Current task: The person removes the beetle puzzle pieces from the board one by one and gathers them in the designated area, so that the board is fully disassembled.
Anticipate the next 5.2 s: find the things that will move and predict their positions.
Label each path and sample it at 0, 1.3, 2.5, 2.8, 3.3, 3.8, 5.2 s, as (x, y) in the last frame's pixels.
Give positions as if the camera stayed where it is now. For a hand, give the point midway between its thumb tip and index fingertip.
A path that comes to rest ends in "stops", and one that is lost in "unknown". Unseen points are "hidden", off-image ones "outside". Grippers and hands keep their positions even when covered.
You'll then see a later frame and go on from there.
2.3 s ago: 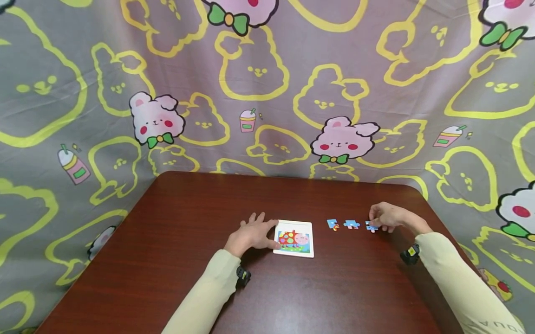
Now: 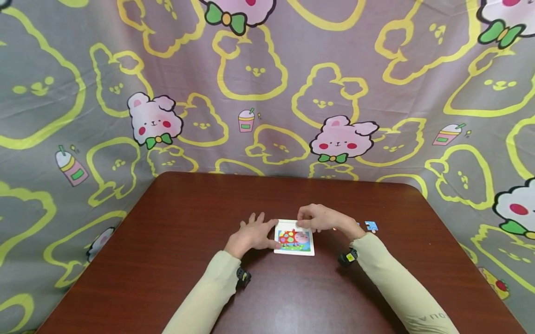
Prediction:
red spotted shell and blue edge puzzle piece: (283, 237) (283, 237) (284, 235) (285, 233) (304, 228) (319, 231) (336, 237)
right hand: (298, 226) (286, 235) (286, 239) (287, 236) (303, 231) (321, 232) (339, 234)

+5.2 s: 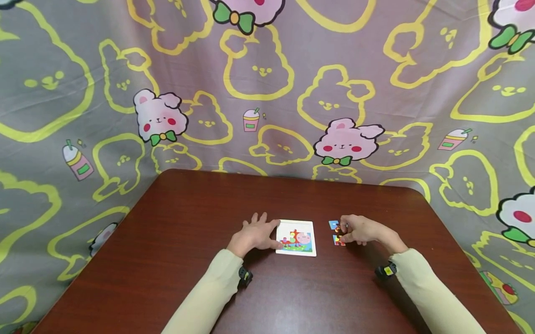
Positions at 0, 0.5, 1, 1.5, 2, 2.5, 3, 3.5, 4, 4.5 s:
red and yellow spotted shell puzzle piece: (295, 236) (295, 236) (295, 236) (295, 236) (295, 236) (295, 236) (295, 236) (294, 235) (300, 230) (319, 230)
right hand: (342, 237) (325, 231) (311, 229) (304, 233) (299, 238) (298, 240) (298, 239) (296, 236) (302, 231) (322, 229)

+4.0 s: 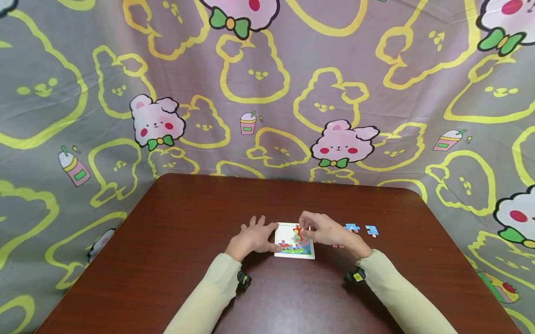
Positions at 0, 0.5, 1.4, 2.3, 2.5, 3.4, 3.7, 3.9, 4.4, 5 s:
red and yellow spotted shell puzzle piece: (298, 232) (318, 231) (344, 235) (355, 241) stops
right hand: (301, 233) (320, 230) (348, 235) (360, 243) (360, 243) (320, 233) (312, 235) (308, 237) stops

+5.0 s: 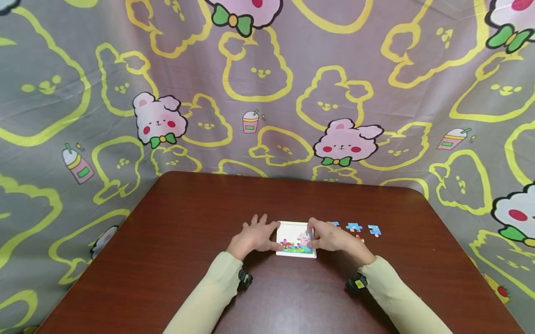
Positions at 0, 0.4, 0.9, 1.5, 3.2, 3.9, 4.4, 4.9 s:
pink beetle face puzzle piece: (304, 238) (304, 237) (304, 237) (322, 235) (373, 242) (378, 244) stops
right hand: (309, 240) (308, 238) (306, 239) (323, 237) (376, 242) (380, 242) (368, 239) (344, 234)

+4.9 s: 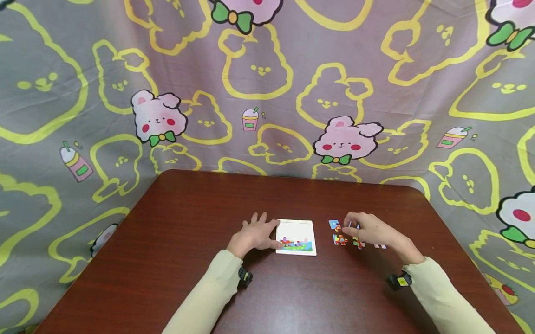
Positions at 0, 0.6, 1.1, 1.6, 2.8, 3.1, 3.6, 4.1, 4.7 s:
red, green and blue corner puzzle piece: (286, 244) (286, 244) (286, 244) (286, 244) (286, 243) (287, 242) (287, 241) (287, 241) (302, 241)
right hand: (344, 232) (318, 230) (307, 235) (295, 236) (290, 245) (291, 245) (291, 242) (291, 241) (303, 241)

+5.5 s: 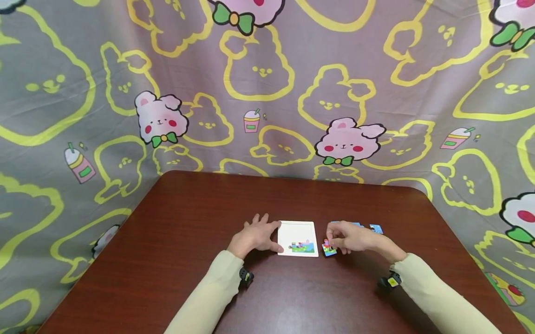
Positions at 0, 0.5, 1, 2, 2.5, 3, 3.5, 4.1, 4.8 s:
red, green and blue corner puzzle piece: (329, 249) (341, 251) (348, 259) stops
right hand: (331, 245) (341, 247) (348, 255) (332, 243) (313, 243) (305, 242) (301, 248) stops

